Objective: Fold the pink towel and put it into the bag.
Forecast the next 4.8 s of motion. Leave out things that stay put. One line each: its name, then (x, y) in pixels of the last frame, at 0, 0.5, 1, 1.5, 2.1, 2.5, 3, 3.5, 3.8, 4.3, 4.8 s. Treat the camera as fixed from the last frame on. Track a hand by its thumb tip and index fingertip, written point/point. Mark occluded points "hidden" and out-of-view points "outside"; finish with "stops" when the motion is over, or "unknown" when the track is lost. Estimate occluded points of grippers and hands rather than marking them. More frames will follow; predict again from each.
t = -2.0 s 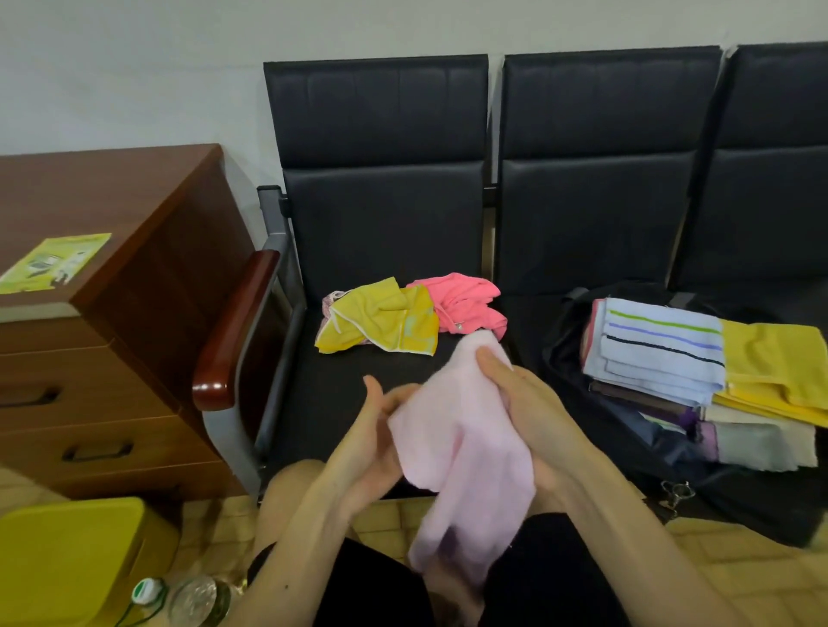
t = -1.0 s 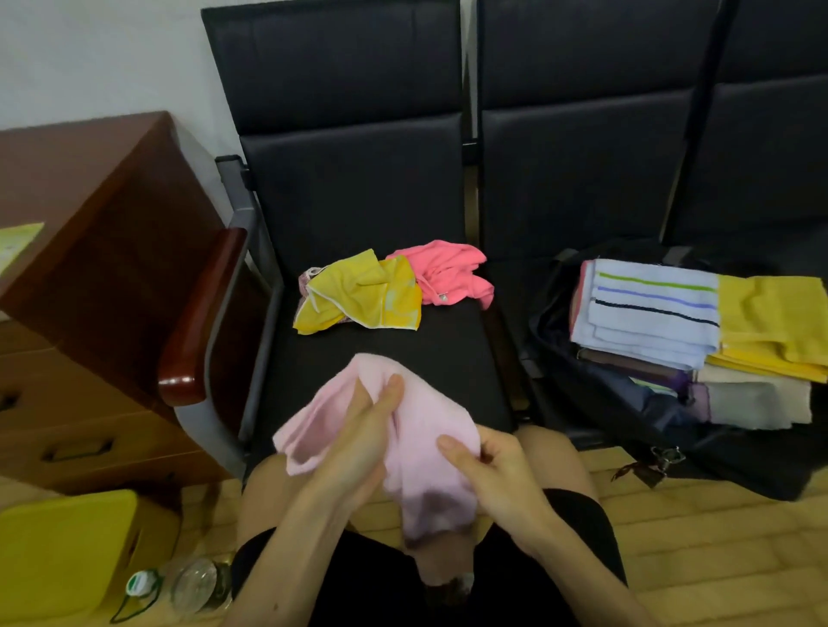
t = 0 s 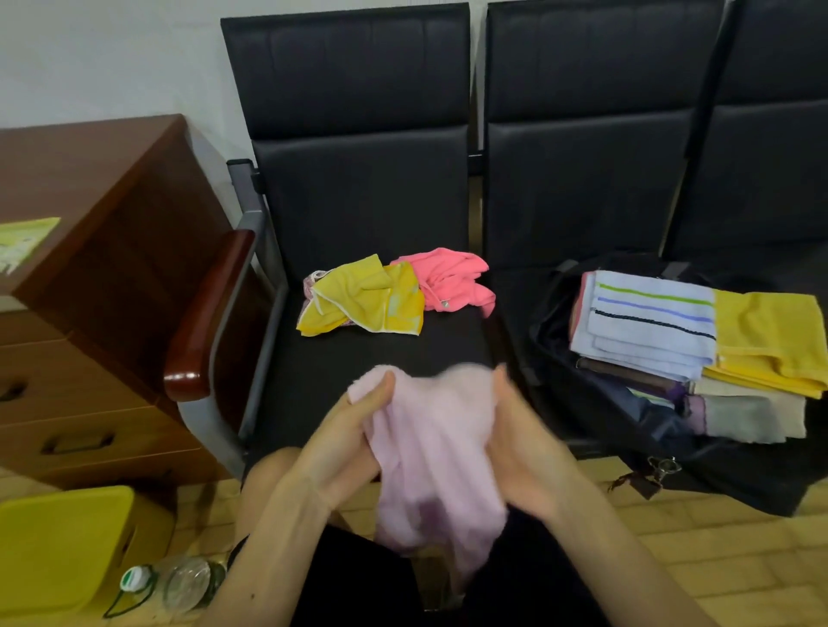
pale pink towel: (436, 459) (416, 414) (414, 370) (413, 383) (410, 379) (447, 360) (446, 454) (482, 449) (482, 457) (427, 411) (414, 352)
left hand: (400, 380)/(419, 387) (362, 336)/(376, 336) (362, 347)/(359, 304) (365, 334)/(360, 301) (358, 331)/(345, 314) (379, 288)/(374, 285) (365, 318)/(383, 324) (360, 392)/(439, 406) (370, 408)/(438, 411) (381, 387)/(390, 386) (354, 351)/(360, 333)
right hand: (491, 367)/(466, 368) (439, 403)/(447, 367) (453, 332)/(482, 245) (463, 322)/(462, 316) (471, 327)/(481, 323) (480, 347)/(474, 317) (450, 465)/(409, 414) (489, 453)/(453, 389) (501, 441)/(469, 386) (464, 422)/(461, 395) (468, 358)/(468, 346)

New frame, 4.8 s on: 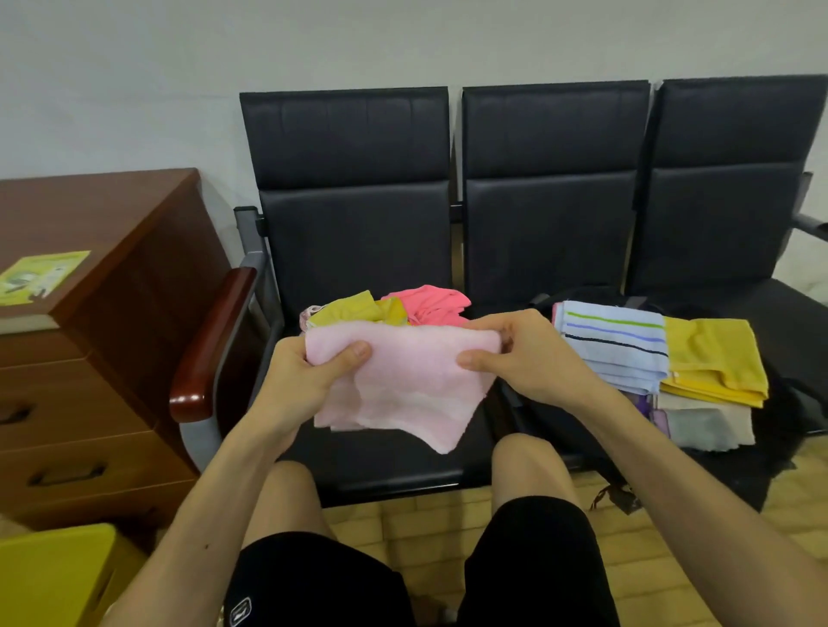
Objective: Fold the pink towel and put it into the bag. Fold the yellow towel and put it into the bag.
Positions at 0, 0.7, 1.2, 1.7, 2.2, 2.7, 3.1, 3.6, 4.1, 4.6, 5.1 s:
pale pink towel: (404, 380) (429, 385) (490, 403) (587, 390) (612, 338) (614, 348) (607, 347) stops
left hand: (364, 347)/(367, 335) (404, 322)/(401, 300) (498, 388)/(479, 287) (578, 388)/(562, 328) (607, 337)/(580, 286) (571, 331)/(557, 304) (426, 349)/(422, 349) (369, 353)/(370, 361) (376, 366)/(373, 373) (349, 228)/(352, 257) (330, 157)/(345, 183)
right hand: (457, 356)/(456, 348) (499, 327)/(482, 344) (553, 404)/(515, 392) (636, 376)/(632, 367) (653, 333)/(657, 319) (666, 327)/(695, 325) (485, 339)/(486, 325) (396, 361)/(407, 351) (412, 367)/(410, 373) (423, 232)/(415, 234) (429, 112)/(405, 117)

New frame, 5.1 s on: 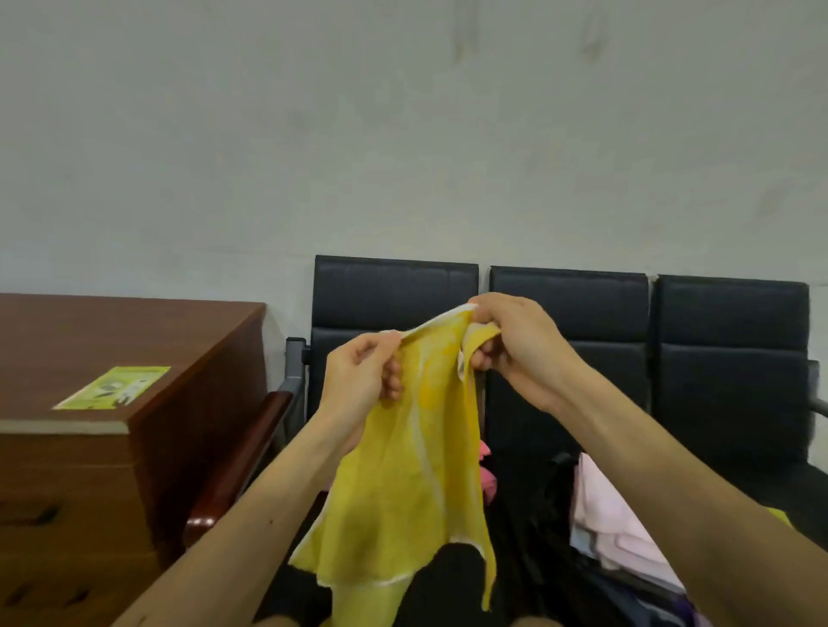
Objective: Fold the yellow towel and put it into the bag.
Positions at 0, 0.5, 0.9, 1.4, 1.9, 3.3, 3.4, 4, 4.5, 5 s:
yellow patterned towel with white trim: (404, 472) (428, 482) (378, 499) (424, 516) (426, 577) outside outside (425, 567) (444, 585) (411, 575)
left hand: (396, 333)/(404, 351) (448, 346)/(458, 345) (463, 347)/(447, 384) (417, 458)/(415, 453) (328, 534)/(330, 538) (465, 576)/(463, 563) (455, 566)/(454, 560) (400, 487)/(417, 504) (394, 465)/(412, 470) (404, 450)/(423, 463)
right hand: (474, 317)/(458, 321) (471, 267)/(457, 245) (431, 406)/(461, 282) (490, 376)/(514, 402) (539, 485)/(551, 509) (444, 534)/(425, 556) (441, 536)/(414, 557) (478, 498)/(471, 487) (485, 474)/(485, 477) (440, 610)/(431, 604)

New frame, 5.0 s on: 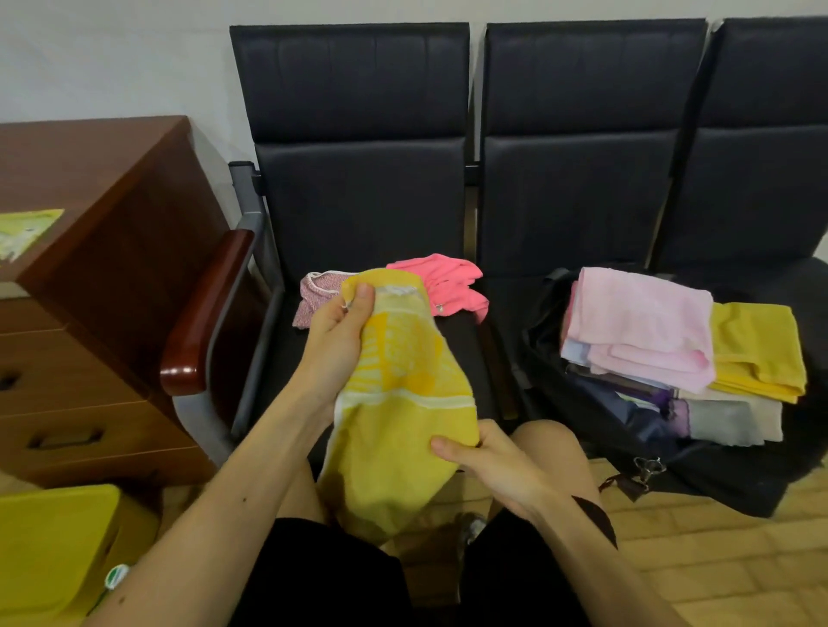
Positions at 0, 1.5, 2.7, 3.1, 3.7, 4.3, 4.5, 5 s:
yellow patterned towel with white trim: (395, 407) (427, 407) (409, 398) (408, 417) (412, 419) (413, 405) (399, 447) (434, 479)
left hand: (369, 286)/(396, 298) (384, 387)/(395, 383) (381, 335)/(374, 282) (366, 339)/(368, 287) (369, 344)/(369, 338) (373, 275)/(386, 274) (326, 266)/(330, 273) (379, 382)/(403, 382)
right hand: (424, 442)/(414, 435) (457, 338)/(449, 318) (452, 345)/(451, 285) (459, 329)/(453, 299) (465, 323)/(489, 337) (418, 456)/(417, 399) (427, 461)/(409, 418) (448, 383)/(431, 378)

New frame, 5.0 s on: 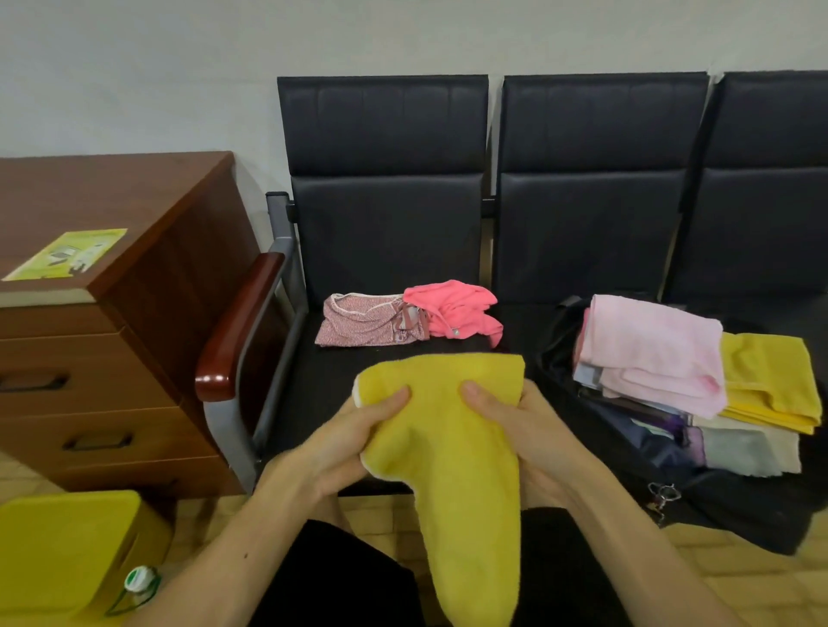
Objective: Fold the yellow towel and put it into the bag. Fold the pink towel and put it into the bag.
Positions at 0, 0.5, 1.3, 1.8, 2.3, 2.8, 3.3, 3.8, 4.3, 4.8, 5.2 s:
yellow patterned towel with white trim: (455, 465) (427, 439) (426, 432) (431, 406) (575, 404) (802, 372) (764, 376) (770, 364) stops
left hand: (404, 386)/(424, 389) (394, 376)/(391, 387) (386, 407)/(385, 376) (390, 354)/(392, 347) (513, 351)/(544, 367) (770, 370)/(759, 335) (737, 376)/(733, 345) (659, 283)/(658, 285) (444, 323)/(445, 323) (442, 323)/(445, 328) (435, 332)/(436, 335)
right hand: (468, 386)/(451, 382) (475, 398)/(501, 358) (465, 388)/(469, 370) (500, 364)/(486, 357) (630, 374)/(614, 362) outside (794, 369)/(820, 369) (711, 306)/(733, 286) (473, 331)/(476, 324) (447, 331)/(455, 339) (451, 336)/(453, 340)

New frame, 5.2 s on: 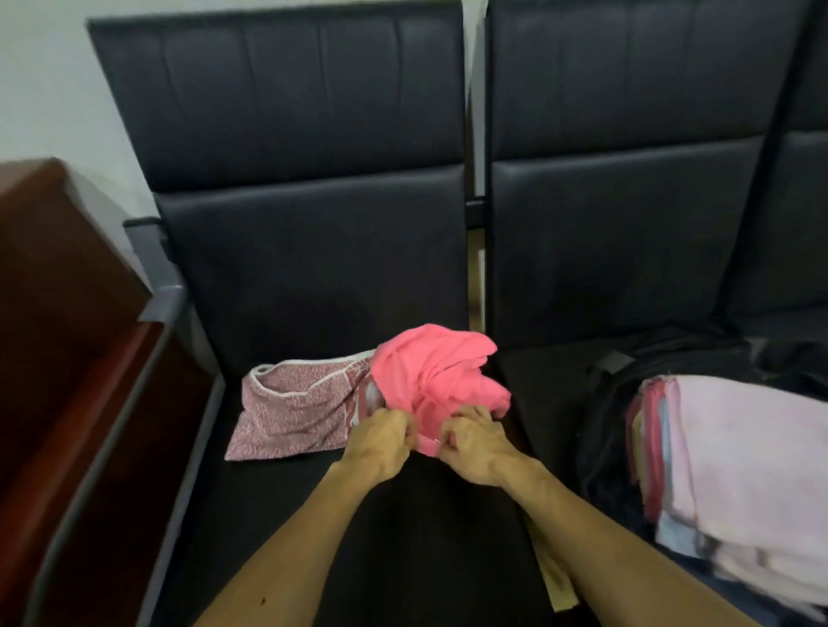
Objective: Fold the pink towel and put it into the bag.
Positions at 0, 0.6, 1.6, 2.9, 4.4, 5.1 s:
bright coral pink towel: (436, 379) (519, 524) hidden outside outside outside

